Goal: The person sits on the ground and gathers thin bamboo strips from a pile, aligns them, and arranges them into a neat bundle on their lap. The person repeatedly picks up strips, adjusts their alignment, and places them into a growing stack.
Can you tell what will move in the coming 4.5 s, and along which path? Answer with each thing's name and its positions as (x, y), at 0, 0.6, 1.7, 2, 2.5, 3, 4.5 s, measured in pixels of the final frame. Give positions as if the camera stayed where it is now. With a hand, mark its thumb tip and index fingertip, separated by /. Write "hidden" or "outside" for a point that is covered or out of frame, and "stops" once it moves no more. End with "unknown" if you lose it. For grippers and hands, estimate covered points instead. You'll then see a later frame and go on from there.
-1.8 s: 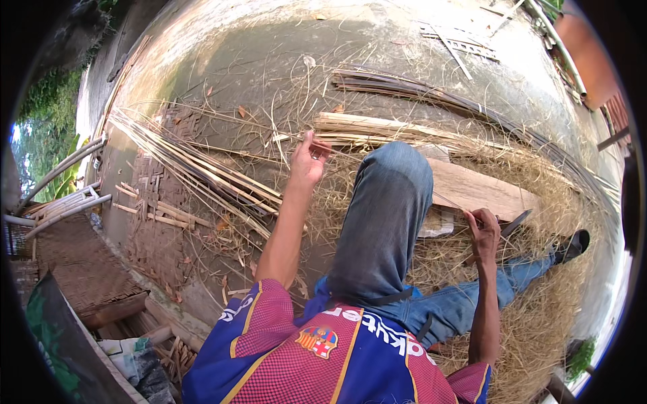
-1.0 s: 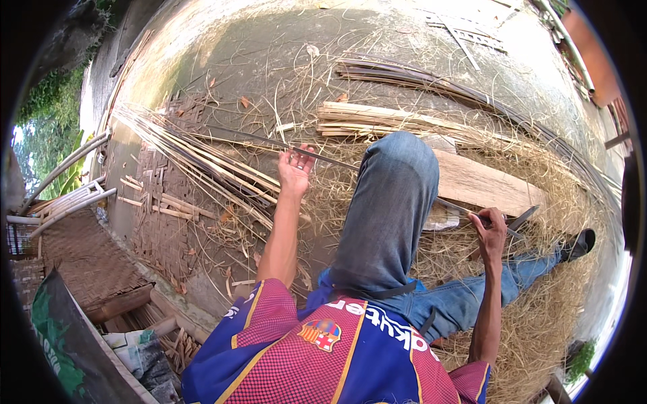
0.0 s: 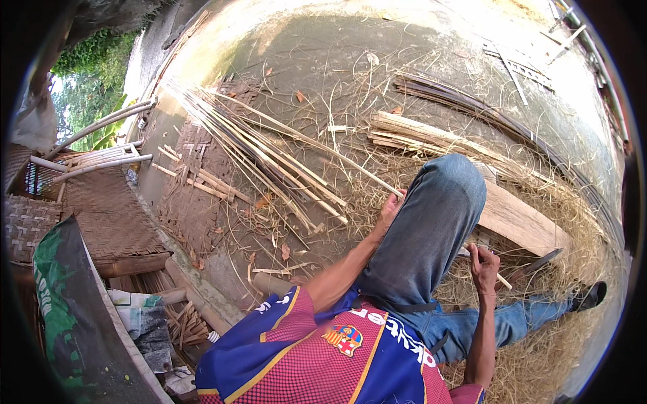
long thin bamboo strip: (349, 162) (330, 164) hidden hidden hidden hidden hidden
wooden-handled knife: (530, 269) (530, 269) (548, 283) (546, 277) (552, 293) (543, 294) (496, 388)
left hand: (405, 194)/(408, 189) (397, 201)/(402, 203) (555, 109)/(548, 108) (523, 199)/(523, 185) (530, 182)/(528, 171) (530, 181)/(528, 170) (531, 188)/(532, 175)
right hand: (473, 246)/(474, 253) (436, 233)/(441, 235) (508, 277)/(510, 284) (502, 269)/(509, 276) (508, 293)/(506, 294) (499, 281)/(494, 281) (485, 392)/(481, 395)

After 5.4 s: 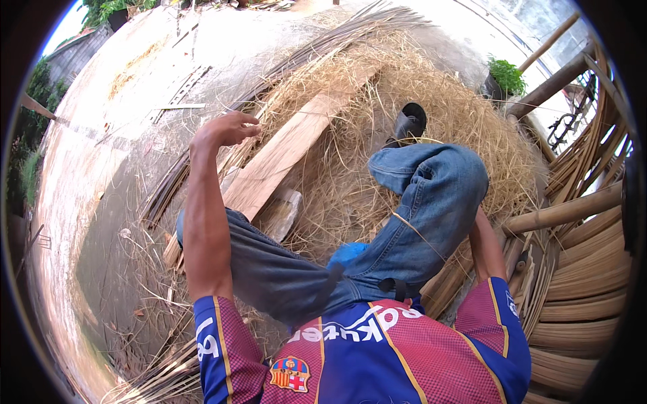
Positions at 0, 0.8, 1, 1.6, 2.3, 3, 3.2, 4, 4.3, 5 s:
wooden-handled knife: hidden (337, 109) (307, 111) (364, 65) (443, 120) (401, 84) (454, 129) (379, 123) (501, 159) (314, 139)
heap of bamboo shavings: (460, 126) (460, 126) (460, 126) (432, 100) (432, 104) (441, 117) (443, 124) (443, 114) (468, 139) (435, 116)
left hand: (259, 130)/(253, 125) (222, 152)/(217, 145) (219, 156)/(214, 148) (237, 153)/(231, 146) (230, 154)/(224, 148) (236, 159)/(229, 153) (240, 155)/(236, 149) (241, 156)/(235, 149) (240, 158)/(234, 152) (223, 162)/(219, 155)
right hand: (457, 201)/(459, 200) (357, 118)/(349, 106) (318, 111)/(308, 108) (381, 77)/(377, 71) (450, 126)/(451, 121) (408, 90)/(407, 93) (456, 132)/(460, 130) (394, 129)/(386, 121) (500, 162)/(504, 158) (349, 132)/(333, 127)

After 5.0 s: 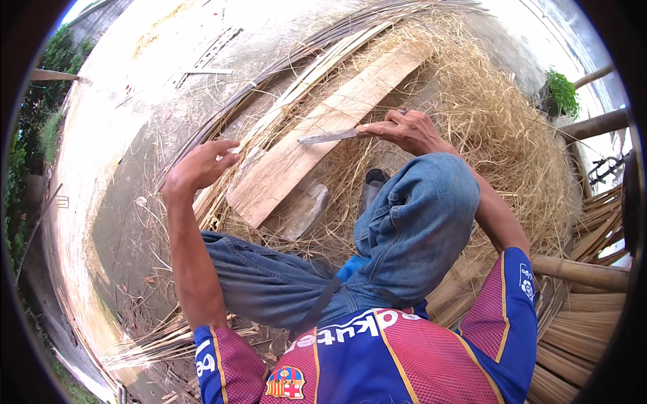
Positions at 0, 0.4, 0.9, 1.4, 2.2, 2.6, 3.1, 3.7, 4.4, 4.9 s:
wooden-handled knife: (347, 134) (489, 117) (502, 145) (517, 184) (390, 159) (410, 171) (432, 213) (440, 104) (221, 222) (294, 239)
heap of bamboo shavings: (490, 136) (495, 130) (516, 153) (509, 152) (484, 158) stops
left hand: (237, 156)/(235, 144) (243, 159)/(238, 148) (249, 158)/(247, 143) (247, 159)/(243, 146) (251, 155)/(245, 140) (240, 151)/(235, 135) (240, 148)/(238, 132) (148, 226)/(165, 209) (211, 284)/(227, 267) (211, 282)/(226, 266)
right hand: (388, 132)/(370, 124) (488, 123)/(489, 122) (505, 158)/(509, 148) (524, 198)/(528, 190) (413, 157)/(409, 148) (444, 188)/(441, 181) (479, 195)/(481, 188) (475, 124)/(473, 106) (234, 230)/(238, 235) (313, 240)/(315, 239)

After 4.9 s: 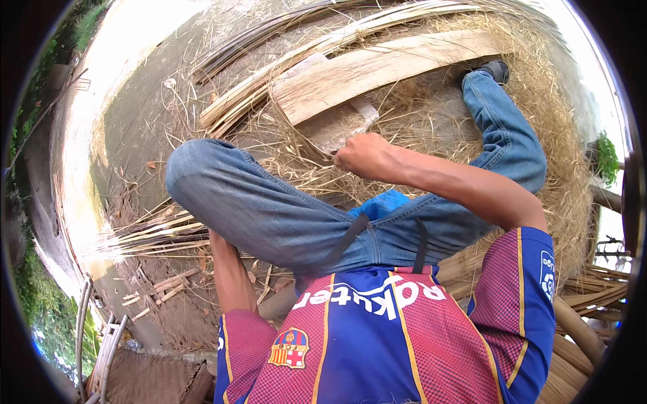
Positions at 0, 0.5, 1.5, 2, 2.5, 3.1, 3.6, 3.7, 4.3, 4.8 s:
wooden-handled knife: (331, 155) (398, 171) (301, 164) (387, 188) (329, 152) (355, 195) (458, 130) (471, 124) (578, 148) (451, 159)
heap of bamboo shavings: (556, 146) (556, 146) (556, 146) (556, 146) (556, 146) (556, 146) (542, 136) (549, 138) (549, 168) (565, 208)
left hand: (226, 167)/(248, 155) (237, 159)/(257, 149) (235, 160)/(252, 150) (235, 157)/(257, 147) (267, 142)/(265, 125) (242, 158)/(245, 147) (206, 133)/(230, 123) (204, 128)/(233, 116) (228, 115)/(264, 108) (251, 120)/(271, 102)
right hand: (351, 163)/(351, 163) (422, 175)/(420, 174) (316, 170)/(307, 170) (415, 188)/(398, 182) (336, 170)/(319, 148) (374, 196)/(353, 192) (481, 145)/(472, 137) (489, 135)/(480, 123) (584, 190)/(589, 178) (498, 186)/(500, 182)

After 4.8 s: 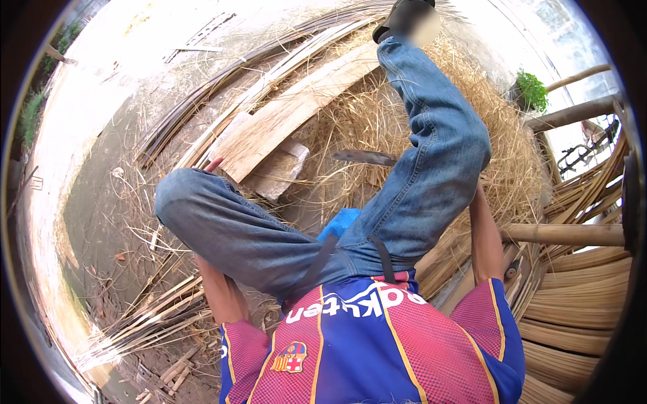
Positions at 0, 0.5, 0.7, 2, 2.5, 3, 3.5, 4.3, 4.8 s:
wooden-handled knife: (374, 159) (457, 120) (488, 107) (478, 96) (454, 168) (469, 95) (453, 83) (434, 37) (463, 88)
heap of bamboo shavings: (495, 136) (483, 114) (486, 110) (477, 133) (469, 122) (475, 106) (472, 94) (473, 104) (470, 119)
left hand: (191, 199)/(202, 178) (203, 200)/(197, 177) (196, 194)/(195, 175) (173, 176)/(182, 172) (160, 107)/(168, 101) (212, 154)/(206, 152) (228, 142)/(222, 140) (225, 145)/(218, 142) (228, 141)/(222, 139)
right hand: (425, 158)/(426, 153) (469, 134)/(473, 130) (491, 126)/(495, 120) (474, 120)/(479, 115) (440, 201)/(447, 188) (467, 121)/(470, 115) (456, 108)/(459, 105) (440, 54)/(440, 47) (471, 122)/(475, 117)

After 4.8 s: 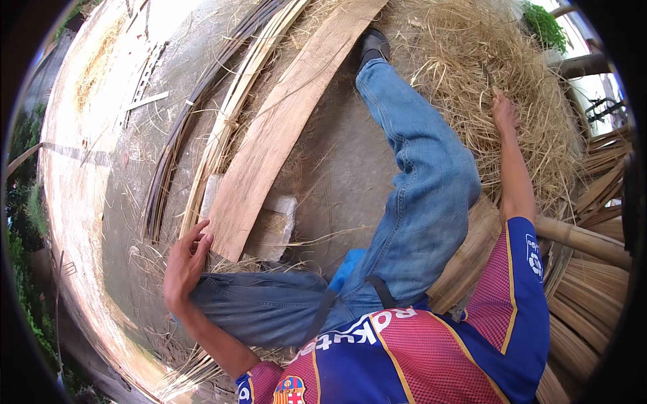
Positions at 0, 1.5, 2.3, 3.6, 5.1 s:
wooden-handled knife: (491, 83) (500, 203) (401, 203) (237, 198) hidden
heap of bamboo shavings: (495, 96) (490, 84) (448, 57) stops
left hand: (210, 235)/(205, 223) (207, 261)/(200, 242) (215, 251)/(207, 230) (209, 263)/(201, 245) (150, 345)/(156, 329)
right hand: (497, 100)/(501, 91) (510, 162)/(515, 151) (462, 223)/(465, 213) (460, 212)/(462, 211) (280, 103)/(292, 98)

